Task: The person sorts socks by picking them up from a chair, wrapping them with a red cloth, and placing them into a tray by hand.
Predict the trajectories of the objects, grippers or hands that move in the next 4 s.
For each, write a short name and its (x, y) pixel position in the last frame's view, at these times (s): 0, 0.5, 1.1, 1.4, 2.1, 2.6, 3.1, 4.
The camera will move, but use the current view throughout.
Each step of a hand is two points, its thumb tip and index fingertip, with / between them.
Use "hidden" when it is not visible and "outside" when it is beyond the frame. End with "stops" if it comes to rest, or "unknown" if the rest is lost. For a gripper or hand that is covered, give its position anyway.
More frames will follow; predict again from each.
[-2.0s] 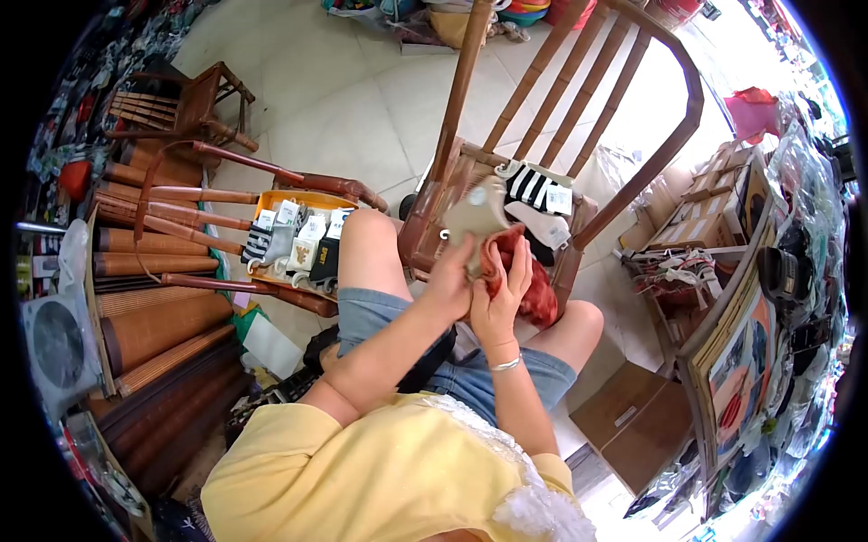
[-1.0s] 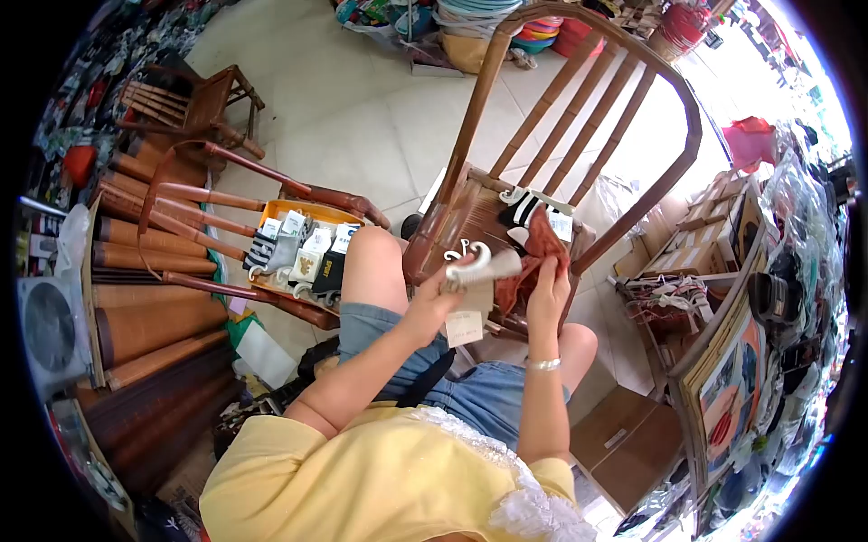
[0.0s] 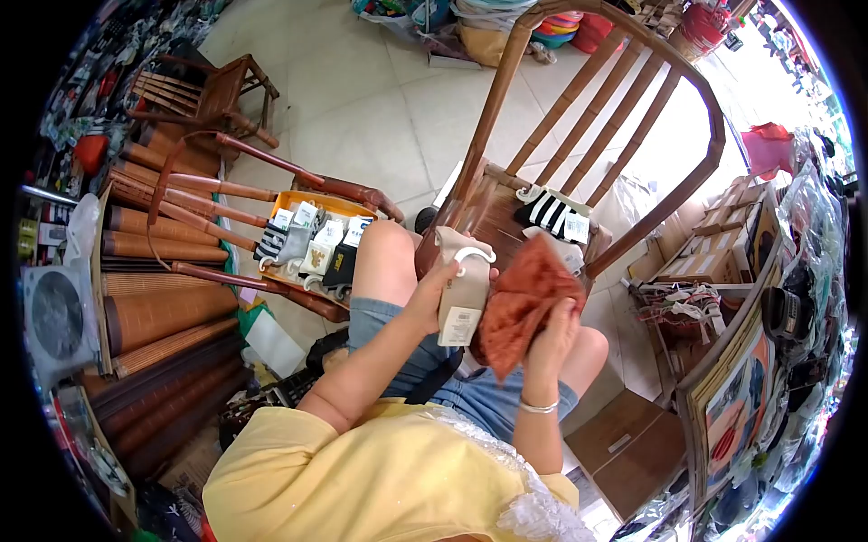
red cloth: (529, 301) (520, 258) (452, 307) (452, 315) (479, 320) (464, 305) (456, 307) (561, 350)
beige socks: (464, 282) (462, 286) (447, 246) (435, 239) (271, 215) (289, 238) (294, 223) (304, 227)
left hand: (459, 263)/(477, 245) (457, 262)/(480, 258) (424, 215)/(456, 206) (415, 219)/(442, 203) (271, 229)/(273, 216) (288, 255)/(278, 255) (286, 238)/(282, 226) (459, 207)/(466, 201)
right hand: (556, 294)/(543, 275) (492, 277)/(485, 256) (459, 324)/(465, 291) (441, 324)/(443, 293) (498, 323)/(503, 313) (484, 309)/(490, 301) (475, 312)/(478, 305) (653, 359)/(629, 329)

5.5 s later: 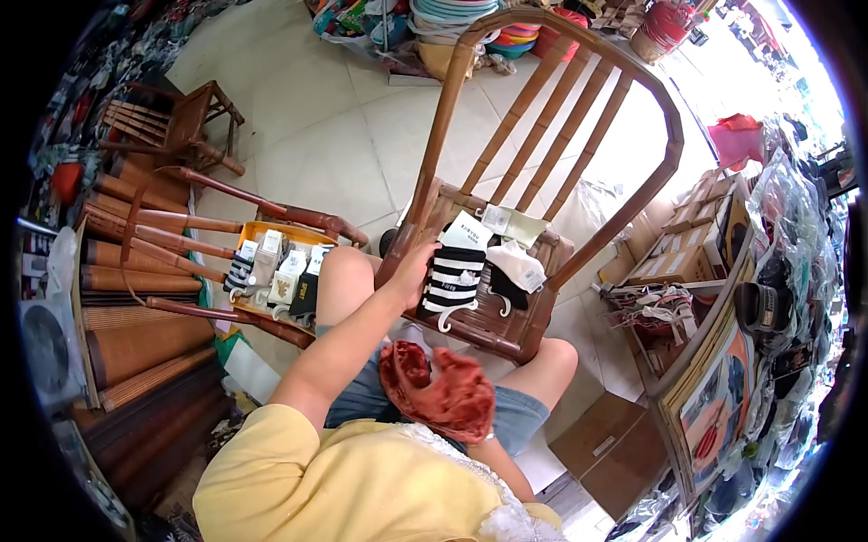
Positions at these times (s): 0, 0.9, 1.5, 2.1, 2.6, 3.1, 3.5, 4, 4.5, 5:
red cloth: (434, 389) (432, 365) (424, 352) (444, 356) (455, 343) (455, 356) (422, 350) (395, 346) (430, 336) (435, 344)
black and white striped socks: (456, 271) (417, 332) (388, 377) (403, 359) (410, 352) (415, 341) (406, 303) (371, 297) (372, 291) (366, 286)
left hand: (438, 243)/(454, 246) (436, 334)/(447, 318) (420, 340)/(426, 318) (407, 355)/(426, 324) (414, 356)/(432, 325) (413, 343)/(428, 319) (408, 290)/(419, 294) (368, 254)/(383, 255) (353, 255)/(371, 252) (349, 245)/(360, 247)
right hand: (447, 377)/(443, 357) (447, 326)/(462, 307) (416, 337)/(437, 290) (429, 331)/(446, 294) (466, 304)/(465, 296) (517, 301)/(492, 290) (408, 371)/(407, 333) (389, 390)/(383, 365) (413, 368)/(415, 339) (438, 344)/(436, 327)

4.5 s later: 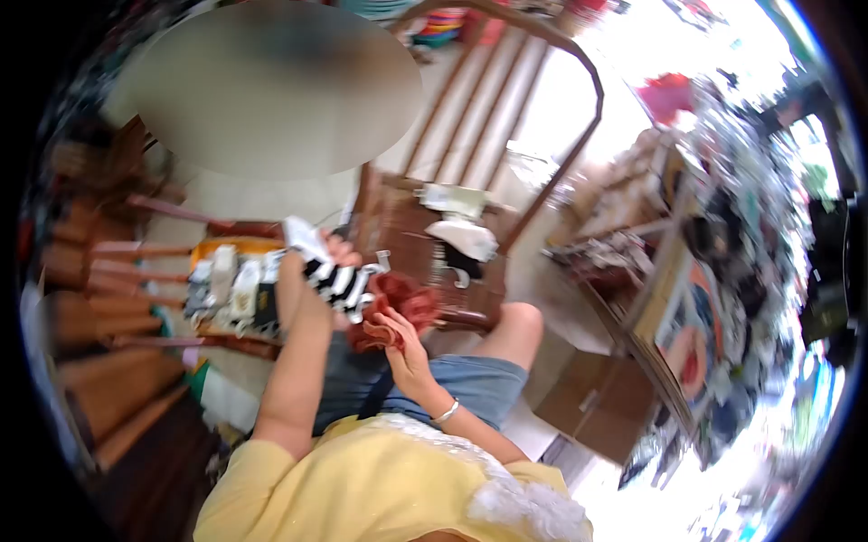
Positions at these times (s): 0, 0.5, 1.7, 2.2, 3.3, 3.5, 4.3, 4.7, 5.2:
red cloth: (396, 309) (401, 319) (459, 288) (433, 305) (432, 300) (428, 297) (427, 284) (472, 305) (488, 305)
black and white striped socks: (332, 275) (325, 276) (371, 255) (224, 306) (193, 282) (195, 281) stops
left hand: (309, 243)/(326, 236) (303, 237)/(313, 237) (371, 274)/(381, 265) (217, 307)/(209, 297) (201, 298)/(193, 282) (207, 300)/(200, 284) (224, 266)/(210, 251) (439, 309)/(448, 280) (458, 311)/(458, 305)
right hand: (386, 344)/(382, 314) (405, 318)/(400, 302) (396, 303)/(394, 276) (465, 294)/(471, 299) (460, 279)/(470, 269) (450, 277)/(455, 267) (458, 280)/(458, 276) (500, 309)/(495, 293) (537, 305)/(531, 291)

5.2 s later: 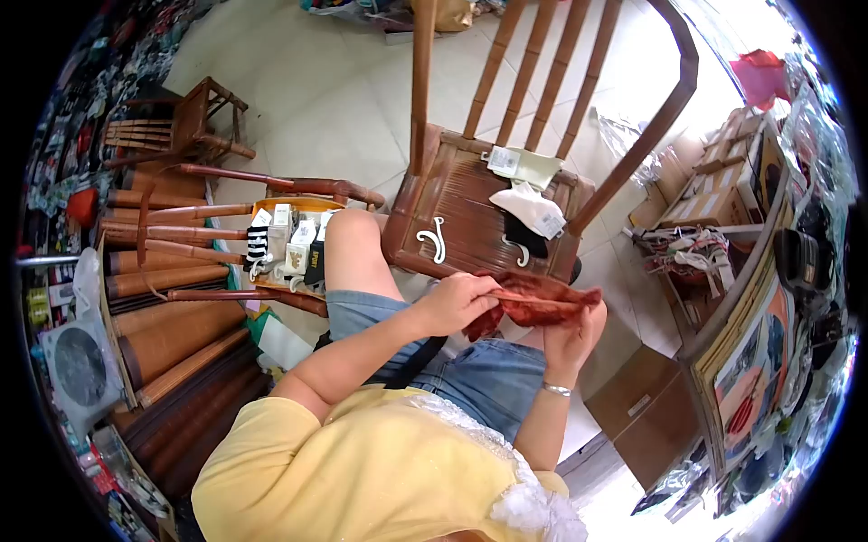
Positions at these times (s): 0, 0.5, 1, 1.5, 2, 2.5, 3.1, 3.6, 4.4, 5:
red cloth: (533, 301) (558, 310) (550, 305) (542, 300) (534, 296) (511, 297) (521, 299) (509, 311) (509, 276) (511, 282)
pale pinkish-white socks: (529, 210) (529, 210) (536, 210) (527, 208) (506, 242) (475, 289) (457, 285) (466, 267) (444, 290) (448, 262)
left hand: (495, 304)/(498, 296) (527, 394)/(539, 382) (531, 227)/(545, 216) (526, 221)/(527, 211) (512, 301)/(520, 287) (476, 304)/(503, 284) (459, 295)/(483, 260) (461, 274)/(467, 240) (456, 310)/(477, 274) (441, 245)/(473, 248)

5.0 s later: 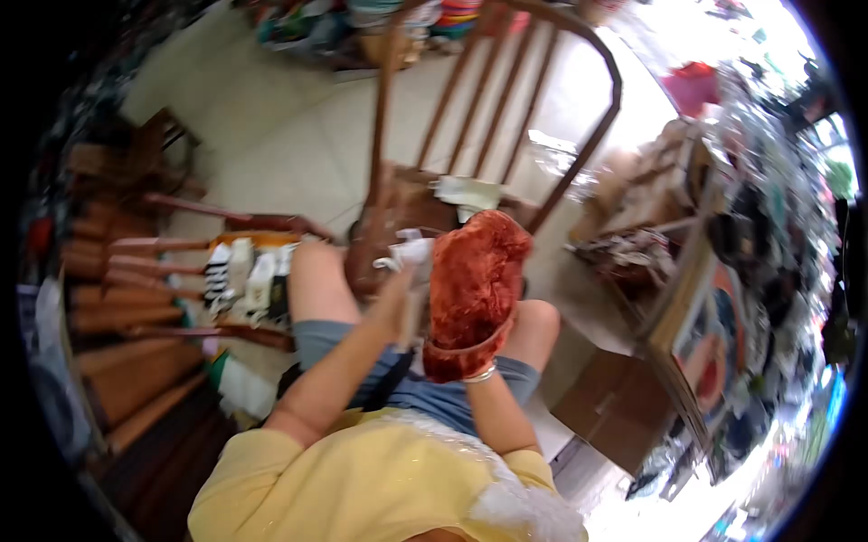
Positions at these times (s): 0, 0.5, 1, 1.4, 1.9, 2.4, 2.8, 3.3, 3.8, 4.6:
red cloth: (475, 287) (447, 249) (456, 218) (436, 249) (430, 273) (434, 262) (429, 262) (437, 271) (433, 324) (479, 271)
pale pinkish-white socks: (411, 282) (416, 326) (428, 327) (419, 346) (414, 340) (409, 333) (397, 345) (399, 306) (390, 287) (409, 307)
left hand: (411, 261)/(438, 263) (401, 265)/(432, 261) (432, 286)/(447, 270) (433, 279)/(449, 258) (450, 318)/(452, 276) (427, 312)/(434, 295) (426, 296)/(430, 276) (409, 269)/(409, 263) (385, 241)/(389, 229) (410, 311)/(417, 288)
right hand: (449, 283)/(456, 261) (440, 255)/(452, 246) (457, 249)/(462, 234) (448, 265)/(453, 254) (441, 271)/(454, 257) (442, 275)/(444, 269) (433, 286)/(445, 261) (424, 301)/(432, 277) (412, 315)/(413, 286) (440, 314)/(451, 284)

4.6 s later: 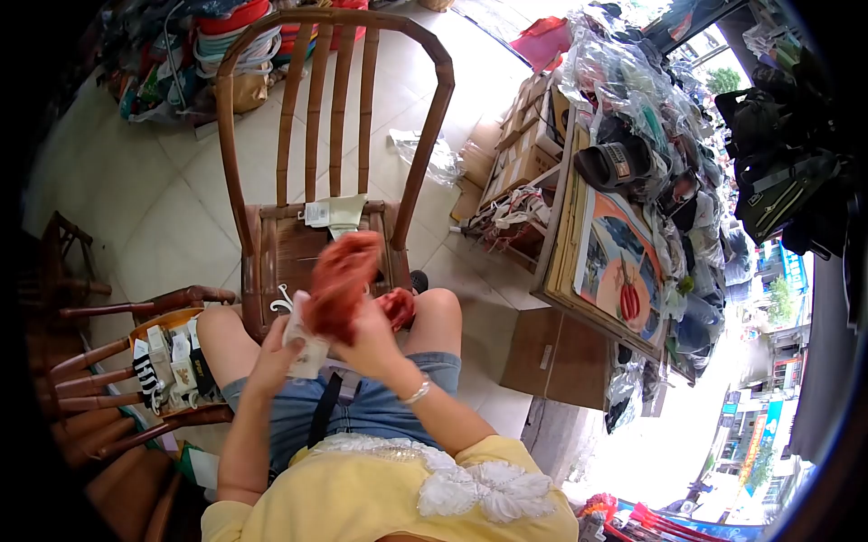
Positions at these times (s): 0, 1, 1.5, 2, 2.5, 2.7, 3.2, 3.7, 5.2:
red cloth: (349, 285) (340, 303) (317, 284) (284, 329) (313, 351) (308, 357) (298, 355) (309, 345) (367, 310)
pale pinkish-white socks: (305, 339) (283, 336) (289, 345) (248, 294) (153, 395) (158, 403) (157, 366) stops
pale green socks: (335, 211) (335, 211) (335, 211) (335, 211) (335, 211) (335, 211) (335, 211) (335, 211) (311, 280)
left hand: (304, 342)/(304, 319) (278, 331)/(279, 314) (277, 326)/(283, 314) (251, 310)/(259, 295) (148, 406)/(148, 401) (153, 415)/(153, 409) (170, 390)/(173, 385) (172, 351)/(168, 348) (303, 272)/(305, 267)
right hand: (329, 336)/(327, 305) (339, 303)/(327, 306) (318, 304)/(308, 300) (281, 355)/(276, 354) (326, 335)/(327, 331) (311, 340)/(311, 337) (310, 342)/(312, 330) (325, 338)/(326, 328) (371, 314)/(367, 306)

